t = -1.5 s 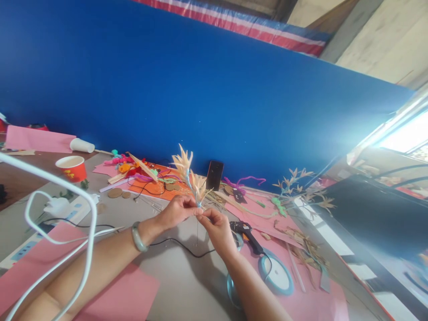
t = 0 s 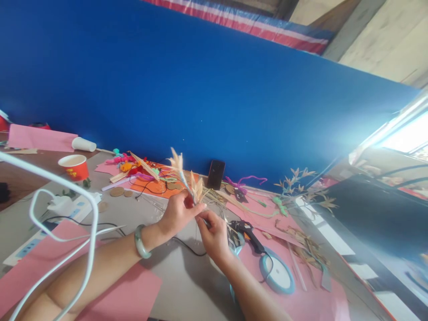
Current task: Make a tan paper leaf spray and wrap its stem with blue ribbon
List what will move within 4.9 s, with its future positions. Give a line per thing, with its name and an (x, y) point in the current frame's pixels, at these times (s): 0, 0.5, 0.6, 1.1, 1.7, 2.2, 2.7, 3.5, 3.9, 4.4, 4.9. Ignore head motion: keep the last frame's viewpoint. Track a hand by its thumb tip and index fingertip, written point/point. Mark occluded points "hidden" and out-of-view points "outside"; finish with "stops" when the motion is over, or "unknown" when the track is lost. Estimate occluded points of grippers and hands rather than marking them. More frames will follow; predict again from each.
tan paper leaf spray with blue ribbon-wrapped stem: (191, 189) (198, 185) (199, 185) (198, 185) (193, 185) (193, 186) (197, 184) (200, 182) (198, 182) (199, 182) (202, 181)
left hand: (204, 205)/(193, 206) (202, 199)/(199, 205) (204, 198)/(200, 204) (202, 204)/(205, 206) (204, 211)/(200, 217) (208, 210)/(204, 215) (202, 202)/(202, 210) (202, 207)/(208, 208) (203, 202)/(202, 209) (201, 203)/(202, 206) (204, 204)/(201, 202)
right hand: (199, 216)/(197, 222) (199, 211)/(199, 218) (199, 211)/(200, 219) (200, 213)/(202, 220) (199, 213)/(202, 221) (202, 212)/(203, 219) (204, 212)/(206, 219) (208, 214)/(209, 220) (205, 214)/(207, 221) (205, 215)/(206, 220) (209, 214)/(206, 218)

